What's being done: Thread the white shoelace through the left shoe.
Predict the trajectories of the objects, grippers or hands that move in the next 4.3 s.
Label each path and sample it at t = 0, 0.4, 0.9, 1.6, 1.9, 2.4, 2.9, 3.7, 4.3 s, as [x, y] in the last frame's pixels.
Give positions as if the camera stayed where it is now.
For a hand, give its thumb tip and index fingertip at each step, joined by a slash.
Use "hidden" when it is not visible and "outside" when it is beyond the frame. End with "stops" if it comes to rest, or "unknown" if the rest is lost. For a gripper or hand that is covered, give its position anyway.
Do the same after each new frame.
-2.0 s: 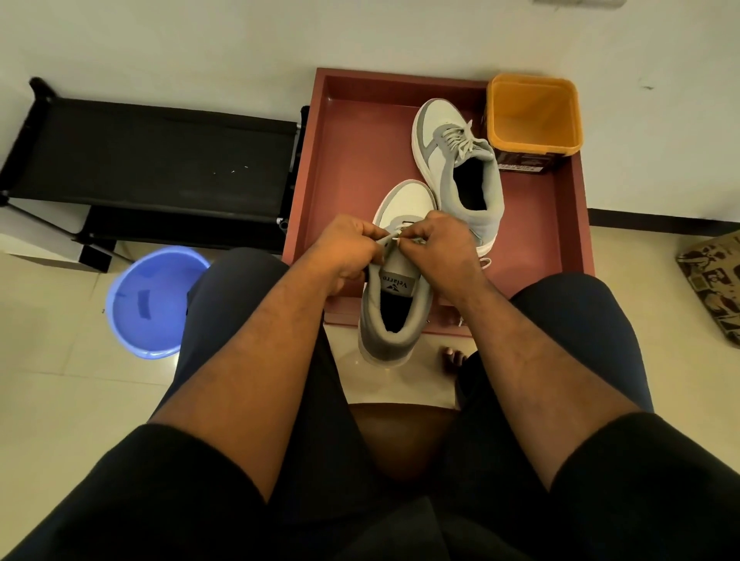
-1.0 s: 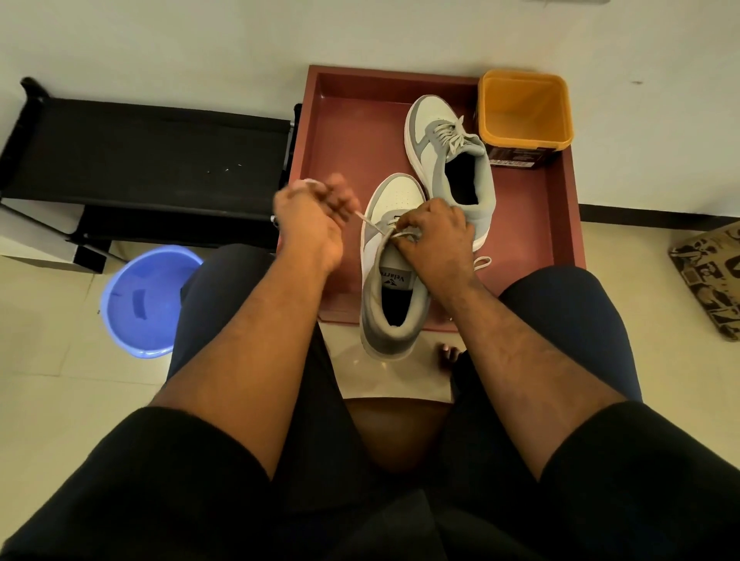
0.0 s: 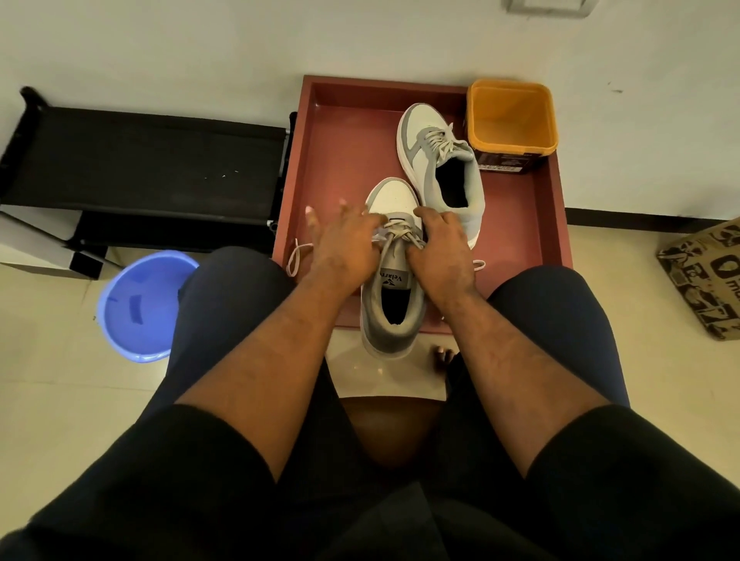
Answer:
white and grey sneaker: [393, 266] [398, 264] [398, 265] [389, 258] [384, 253] [387, 261] stops
white shoelace: [398, 231] [398, 233] [399, 230] [389, 224] [384, 224] [387, 227] [365, 225] [395, 225] [408, 223]
left hand: [371, 241]/[380, 215] [372, 249]/[377, 235] [384, 240]/[373, 218] [374, 241]/[376, 219] [365, 234]/[369, 227] [375, 246]/[367, 222] [367, 185]/[381, 172] [391, 210]/[381, 219] [402, 226]/[406, 194]
right hand: [409, 243]/[415, 210] [419, 237]/[413, 231] [414, 238]/[409, 234] [407, 233]/[403, 225] [410, 232]/[395, 220] [419, 225]/[414, 218] [384, 214]/[372, 214] [405, 219]/[398, 240] [412, 207]/[407, 222]

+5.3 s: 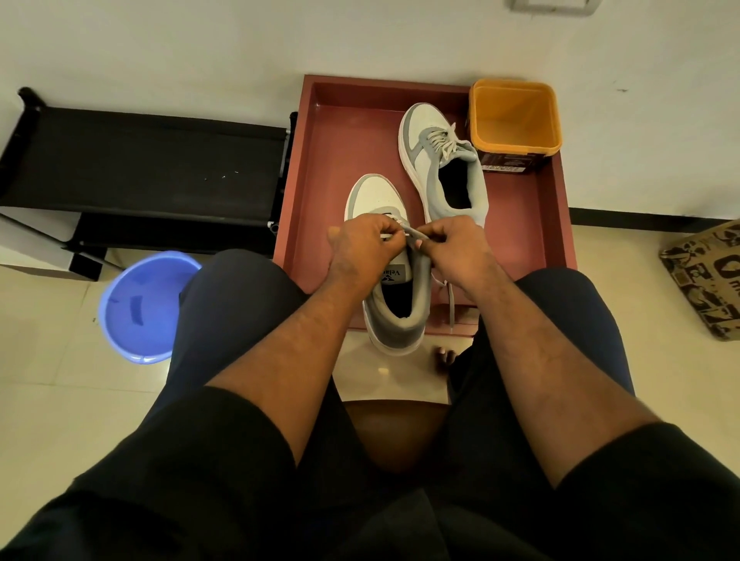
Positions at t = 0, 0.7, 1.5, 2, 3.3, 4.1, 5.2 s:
white and grey sneaker: [393, 266] [392, 266] [392, 266] [393, 265] [367, 258] [367, 258] [376, 261]
white shoelace: [410, 231] [412, 232] [421, 230] [424, 232] [413, 232] [383, 225] [381, 226]
left hand: [400, 228]/[406, 233] [406, 235]/[414, 236] [403, 239]/[406, 219] [385, 234]/[405, 218] [397, 232]/[417, 217] [356, 231]/[352, 234] [360, 250]/[365, 242]
right hand: [416, 237]/[408, 235] [411, 239]/[406, 230] [468, 191]/[464, 185] [457, 200]/[447, 215] [419, 202]/[411, 199] [412, 222]/[408, 198] [388, 226]/[386, 224]

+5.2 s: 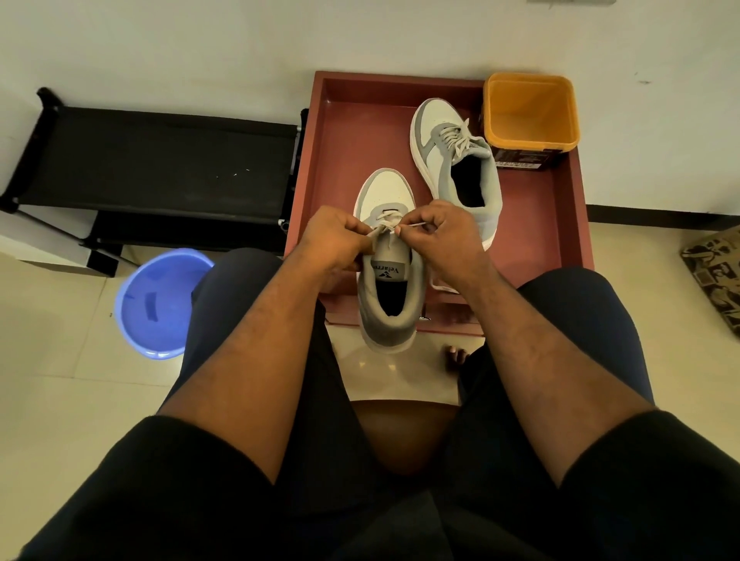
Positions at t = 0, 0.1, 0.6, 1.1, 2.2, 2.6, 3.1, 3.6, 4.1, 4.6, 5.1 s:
white and grey sneaker: [387, 260] [395, 263] [395, 263] [393, 263] [391, 256] [394, 256] [395, 256] [396, 251] stops
left hand: [371, 249]/[376, 242] [375, 254]/[381, 244] [376, 254]/[382, 243] [374, 245]/[384, 241] [323, 196]/[328, 193] [393, 236]/[377, 210] [393, 230]/[380, 205] [377, 229]/[382, 216] [379, 231]/[387, 216] [380, 214]/[374, 232] [379, 192]/[388, 189]
right hand: [399, 225]/[398, 223] [398, 228]/[396, 228] [393, 232]/[392, 234] [387, 235]/[384, 234] [402, 237]/[425, 226] [419, 231]/[409, 227] [423, 220]/[431, 197] [426, 228]/[412, 223] [430, 229]/[424, 238] [419, 226]/[442, 241] [437, 225]/[441, 229]

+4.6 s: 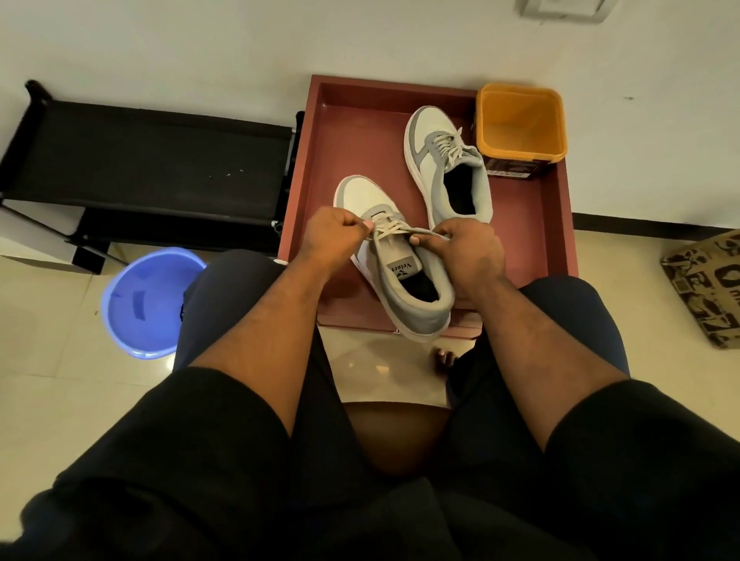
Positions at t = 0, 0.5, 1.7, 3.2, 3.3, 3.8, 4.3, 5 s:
white shoelace: [392, 229] [393, 224] [416, 226] [421, 230] [428, 234] [432, 239] [419, 248] [423, 232]
left hand: [372, 219]/[367, 236] [372, 198]/[382, 196] [402, 219]/[405, 215] [409, 236]/[409, 221] [409, 235]/[409, 222] [389, 233]/[404, 220] [379, 223]/[390, 191] [433, 246]/[428, 239]
right hand: [411, 232]/[433, 246] [428, 231]/[432, 236] [433, 208]/[432, 209] [470, 200]/[463, 196] [492, 199]/[496, 198] [488, 228]/[483, 222] [430, 280]/[433, 282] [440, 205]/[437, 186]

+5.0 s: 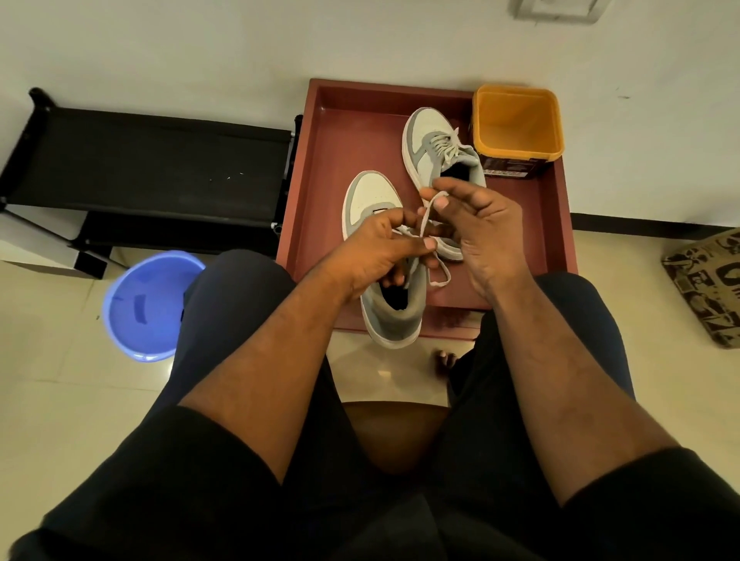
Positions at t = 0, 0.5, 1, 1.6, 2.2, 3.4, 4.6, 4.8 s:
white shoelace: [422, 229] [389, 228] [387, 225] [383, 229] stops
left hand: [432, 243]/[427, 236] [375, 236]/[376, 240] [379, 233]/[370, 235] [364, 243]/[369, 244] [362, 244]/[368, 245] [372, 246]/[374, 244] [365, 232]/[371, 240] [310, 214]/[326, 210]
right hand: [438, 201]/[435, 183] [406, 225]/[402, 218] [404, 224]/[400, 224] [385, 234]/[382, 237] [387, 234]/[385, 238] [383, 245]/[389, 237] [379, 245]/[384, 232] [399, 231]/[396, 204]

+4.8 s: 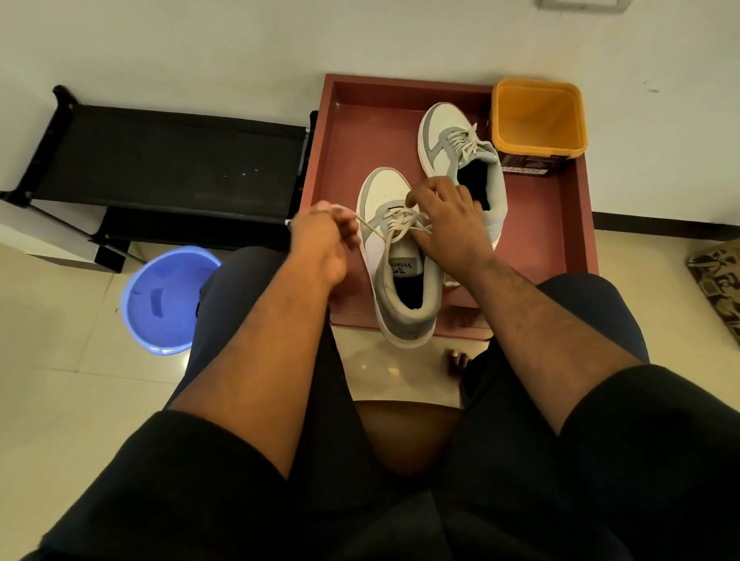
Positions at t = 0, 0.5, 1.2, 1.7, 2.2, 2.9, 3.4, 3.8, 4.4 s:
white shoelace: [392, 224] [405, 222] [406, 228] [406, 226] [402, 224] [398, 216] [391, 216] [395, 216] [403, 214]
left hand: [324, 211]/[340, 208] [382, 246]/[381, 233] [363, 240]/[363, 227] [387, 235]/[386, 229] [386, 252]/[377, 216] [381, 223]/[379, 221] [380, 231]/[377, 211] [383, 243]/[369, 205] [388, 212]/[384, 212]
right hand: [413, 229]/[410, 202] [424, 237]/[430, 236] [445, 237]/[451, 216] [429, 236]/[423, 237] [412, 268]/[405, 242] [422, 226]/[418, 221] [404, 267]/[397, 231] [411, 254]/[415, 250] [414, 256]/[418, 225]

